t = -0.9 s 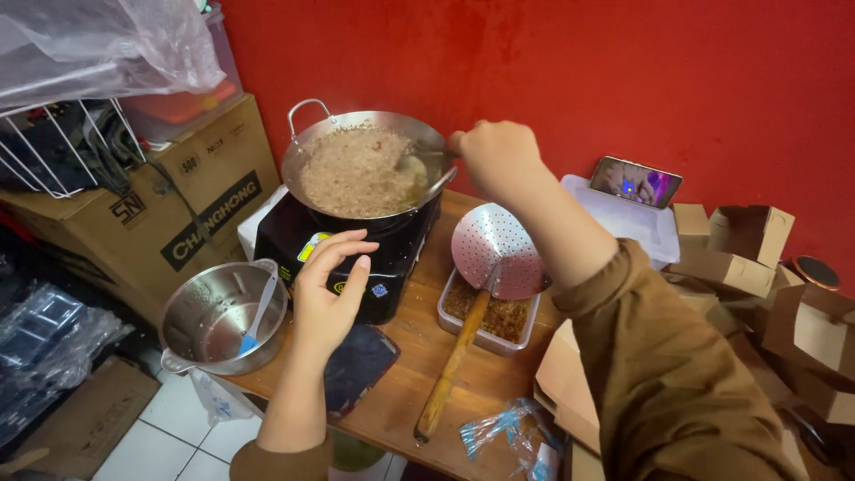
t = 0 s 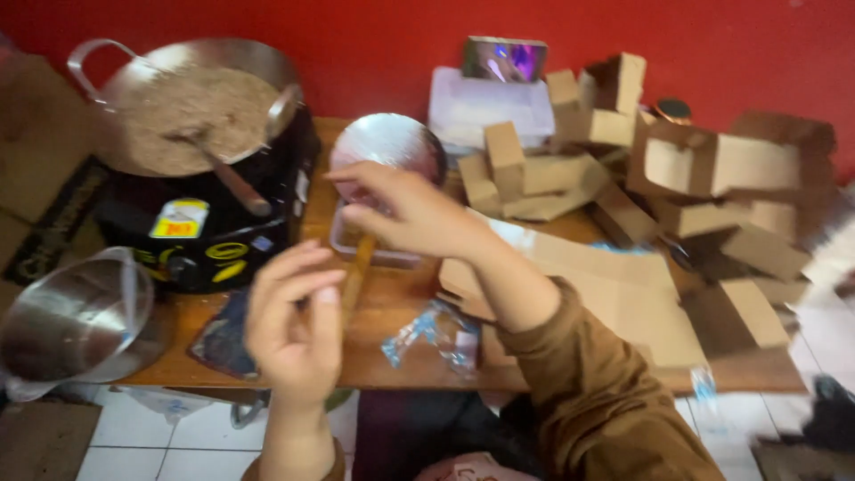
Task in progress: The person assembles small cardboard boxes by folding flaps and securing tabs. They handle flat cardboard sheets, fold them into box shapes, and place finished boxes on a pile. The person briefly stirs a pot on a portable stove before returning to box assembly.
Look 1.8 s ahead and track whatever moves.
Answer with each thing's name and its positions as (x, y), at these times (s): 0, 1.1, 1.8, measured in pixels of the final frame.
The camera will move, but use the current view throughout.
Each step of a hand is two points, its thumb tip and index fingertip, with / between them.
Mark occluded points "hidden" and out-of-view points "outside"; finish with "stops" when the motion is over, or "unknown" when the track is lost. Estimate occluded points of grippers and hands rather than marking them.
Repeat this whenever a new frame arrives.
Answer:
left hand: (320, 283)/(338, 278) (480, 331)/(478, 312) (463, 327)/(458, 304)
right hand: (346, 214)/(328, 179) (544, 365)/(546, 336) (534, 333)/(534, 332)

